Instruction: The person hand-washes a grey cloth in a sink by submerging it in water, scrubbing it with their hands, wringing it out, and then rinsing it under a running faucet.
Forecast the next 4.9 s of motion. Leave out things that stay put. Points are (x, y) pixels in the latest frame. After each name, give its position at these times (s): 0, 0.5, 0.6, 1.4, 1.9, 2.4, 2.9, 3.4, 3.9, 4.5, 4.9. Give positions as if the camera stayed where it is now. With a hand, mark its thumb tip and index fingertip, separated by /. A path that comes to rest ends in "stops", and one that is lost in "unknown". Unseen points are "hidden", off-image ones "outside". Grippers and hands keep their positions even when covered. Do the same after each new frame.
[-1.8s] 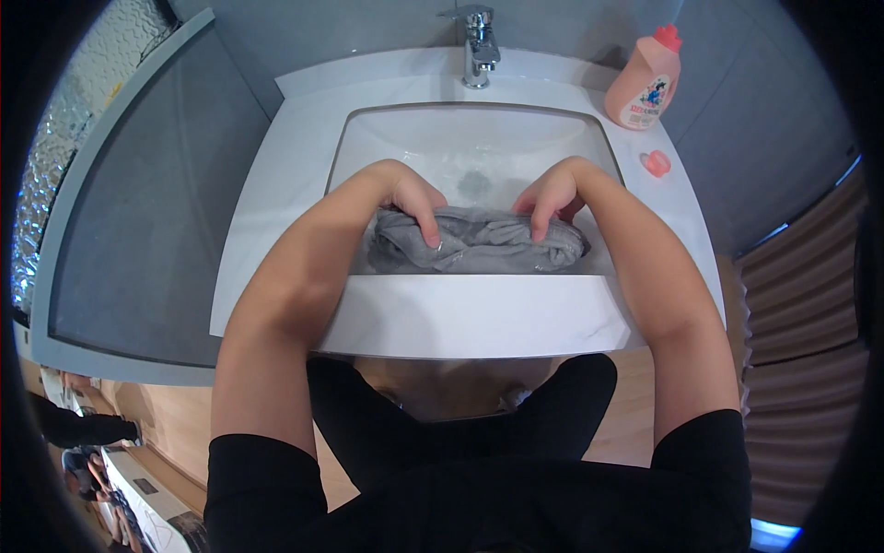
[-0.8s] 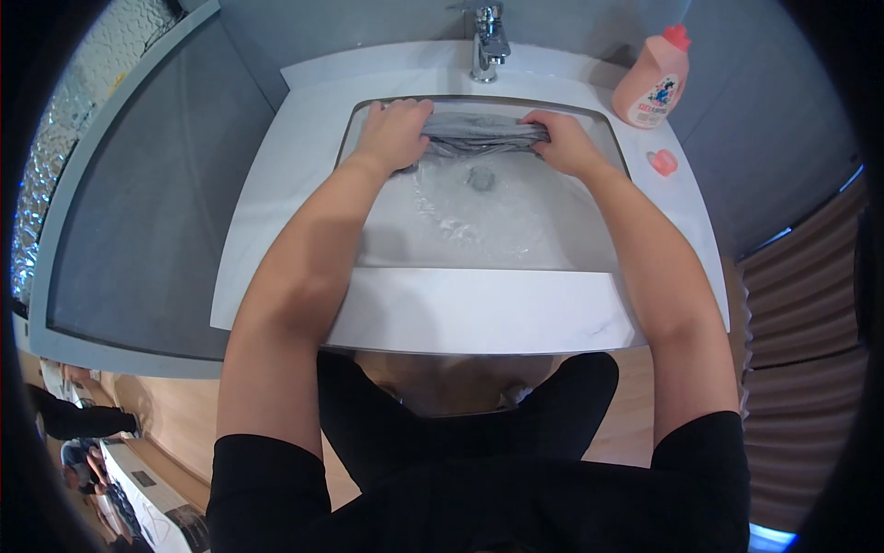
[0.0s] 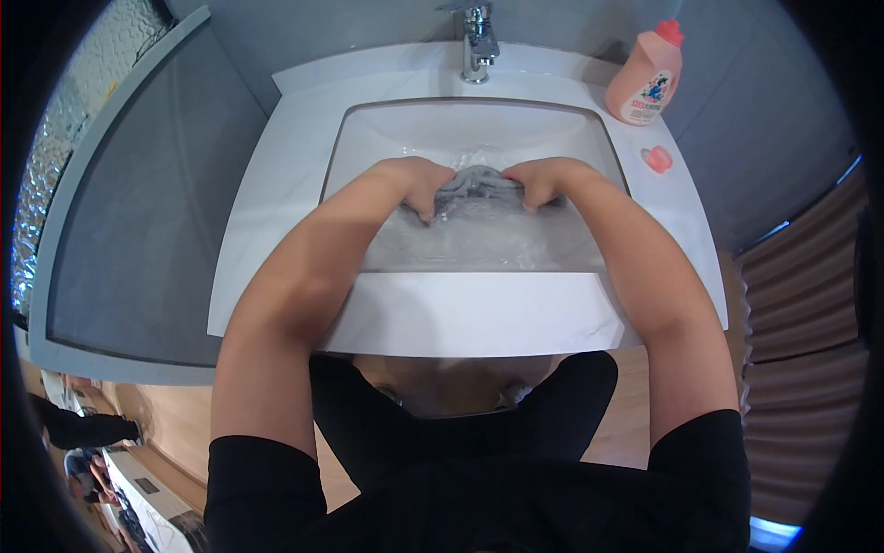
grey cloth: (478, 187) (475, 221) (478, 225) (464, 180) (465, 200) (469, 205) (485, 159) (476, 166) (461, 127) (425, 122) (433, 120)
left hand: (423, 218)/(441, 188) (425, 234)/(431, 230) (429, 234)/(431, 230) (404, 171)/(413, 150) (428, 198)/(439, 149) (416, 235)/(439, 172) (405, 164)/(413, 149) (415, 144)/(413, 127) (434, 96)/(438, 60) (357, 76)/(373, 64) (353, 79)/(370, 65)
right hand: (531, 213)/(507, 192) (523, 239)/(517, 226) (525, 241)/(520, 228) (549, 169)/(533, 154) (539, 208)/(507, 156) (543, 211)/(523, 173) (546, 167)/(533, 145) (515, 179)/(520, 153) (481, 204)/(477, 148) (431, 189)/(435, 145) (475, 179)/(460, 162)

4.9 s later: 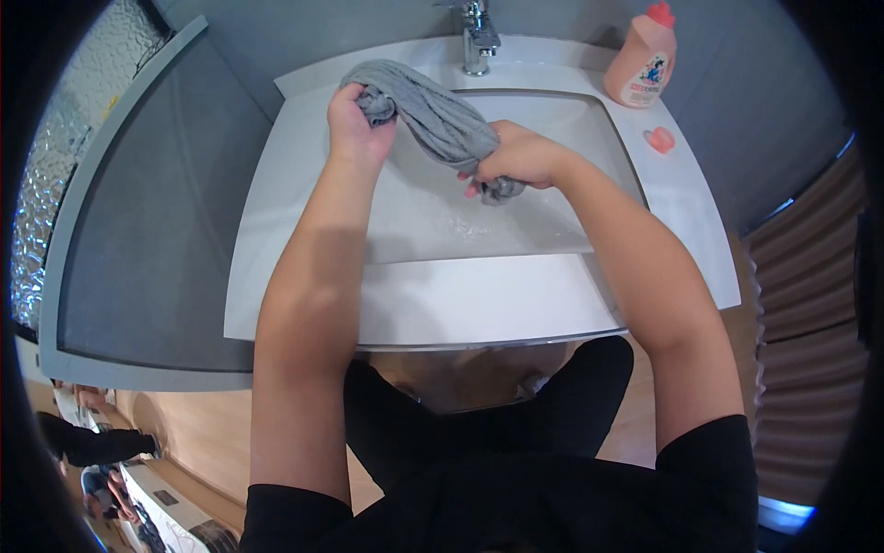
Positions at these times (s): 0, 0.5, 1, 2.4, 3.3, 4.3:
grey cloth: (435, 120) (473, 140) (467, 133) (475, 132) (468, 112) (478, 121)
left hand: (355, 79)/(372, 65) (418, 134)/(414, 112) (423, 130)/(409, 118) (439, 137)/(448, 104) (387, 139)/(395, 117) (460, 130)/(467, 68)
right hand: (477, 179)/(461, 161) (515, 135)/(519, 141) (493, 120)/(503, 126) (467, 119)/(464, 133) (546, 114)/(544, 102) (492, 75)/(456, 94)

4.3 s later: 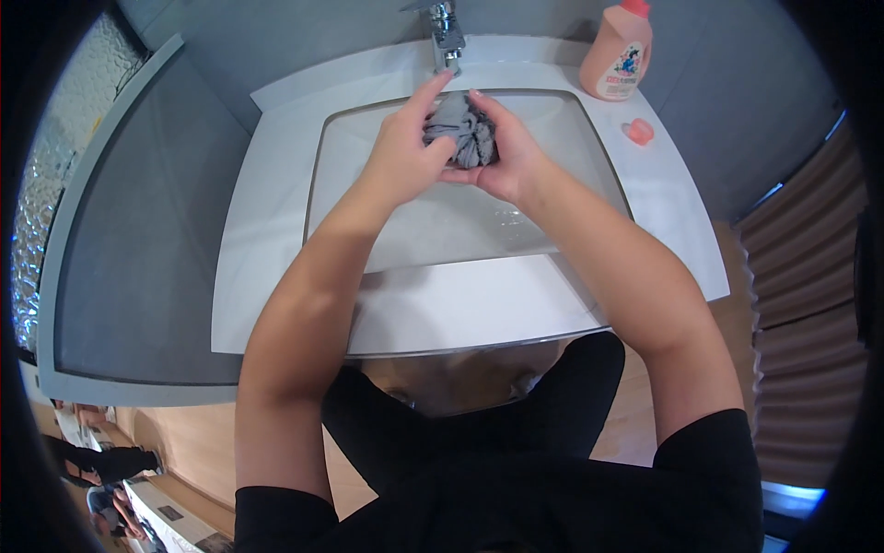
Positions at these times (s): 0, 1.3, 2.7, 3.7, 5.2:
grey cloth: (463, 134) (427, 155) (433, 163) (420, 148) (418, 143)
left hand: (446, 144)/(452, 82) (397, 91)/(391, 99) (420, 107)/(413, 111) (397, 84)/(386, 98) (408, 79)/(413, 94)
right hand: (476, 89)/(442, 108) (411, 157)/(418, 140) (423, 203)/(438, 183) (404, 210)/(418, 116) (403, 175)/(404, 162)

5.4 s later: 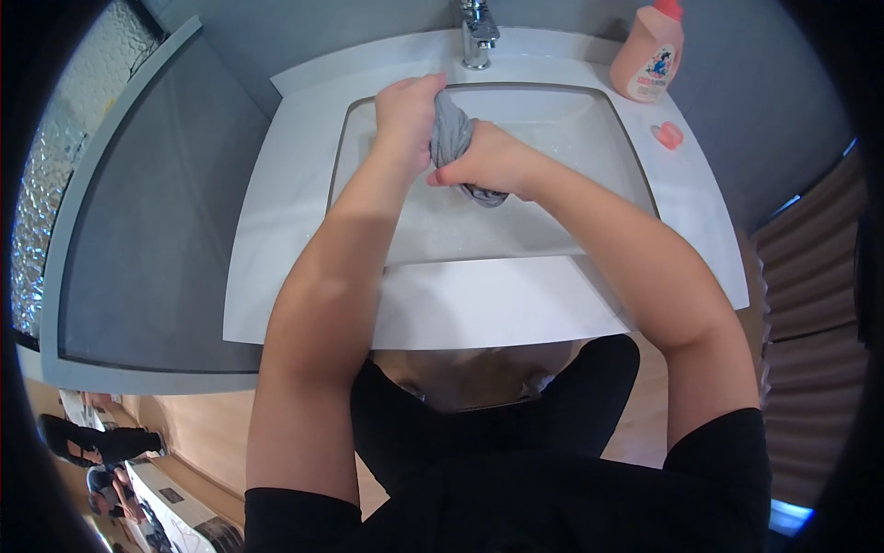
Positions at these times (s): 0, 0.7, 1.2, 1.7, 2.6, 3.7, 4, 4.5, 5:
grey cloth: (452, 141) (454, 152) (474, 125) (457, 144) (451, 170) (472, 143) (470, 120) (470, 137) (473, 151)
left hand: (441, 76)/(443, 85) (445, 100)/(434, 103) (397, 54)/(456, 58) (399, 53)/(456, 34) (447, 105)/(442, 120) (388, 57)/outside (441, 31)/(458, 29) (469, 77)/(466, 81) (459, 96)/(457, 100)
right hand: (431, 183)/(440, 162) (453, 188)/(471, 167) (454, 154)/(462, 162) (482, 104)/(422, 173) (448, 197)/(456, 187) (519, 121)/(444, 193) (509, 104)/(440, 143) (448, 173)/(457, 176) (450, 171)/(473, 181)

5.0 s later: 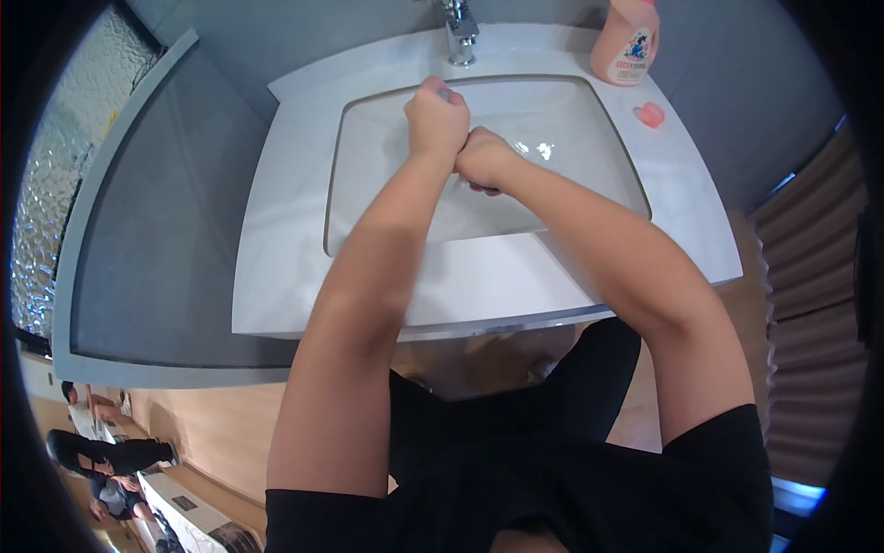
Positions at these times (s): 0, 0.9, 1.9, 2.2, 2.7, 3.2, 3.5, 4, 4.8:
grey cloth: (463, 142) (442, 147) (438, 148) (445, 156) (450, 139) (437, 148) (439, 149) (449, 162) (433, 142)
left hand: (446, 92)/(445, 96) (352, 48)/(470, 5) (428, 91)/(433, 95) (437, 102)/(437, 103) (435, 77)/(438, 81) (418, 69)/(425, 68) (419, 83)/(417, 85) (422, 109)/(415, 108) (406, 69)/(436, 70)
right hand: (442, 162)/(465, 171) (466, 94)/(428, 192) (426, 178)/(432, 190) (426, 178)/(432, 190) (439, 157)/(446, 173) (426, 195)/(438, 193) (425, 181)/(438, 184) (431, 182)/(456, 195) (437, 192)/(432, 189)

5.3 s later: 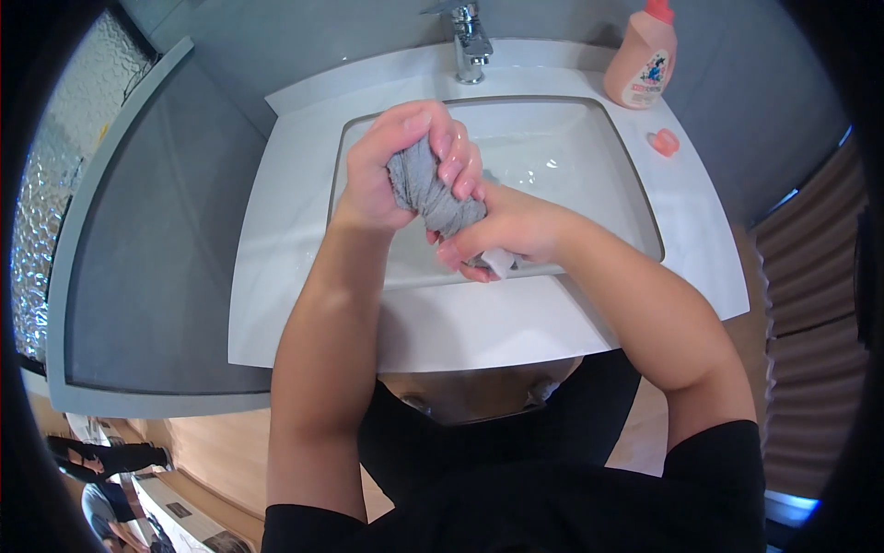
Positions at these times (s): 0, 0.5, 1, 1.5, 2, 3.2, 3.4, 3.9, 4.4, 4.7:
grey cloth: (438, 198) (467, 128) (451, 157) (469, 116) (465, 134) (474, 148) (494, 139) (443, 90) (448, 105) (478, 130)
left hand: (416, 116)/(432, 153) (472, 111)/(475, 104) (417, 95)/(431, 100) (415, 92)/(428, 94) (425, 103)/(444, 97) (425, 93)/(481, 113) (495, 126)/(468, 102) (405, 100)/(440, 102) (376, 95)/(444, 81) (414, 90)/(498, 102)
right hand: (447, 258)/(439, 237) (469, 170)/(483, 125) (445, 215)/(455, 171) (456, 179)/(467, 142) (522, 91)/(502, 97) (533, 96)/(480, 108) (520, 84)/(502, 88) (586, 57)/(560, 74) (622, 61)/(568, 48) (510, 114)/(509, 72)

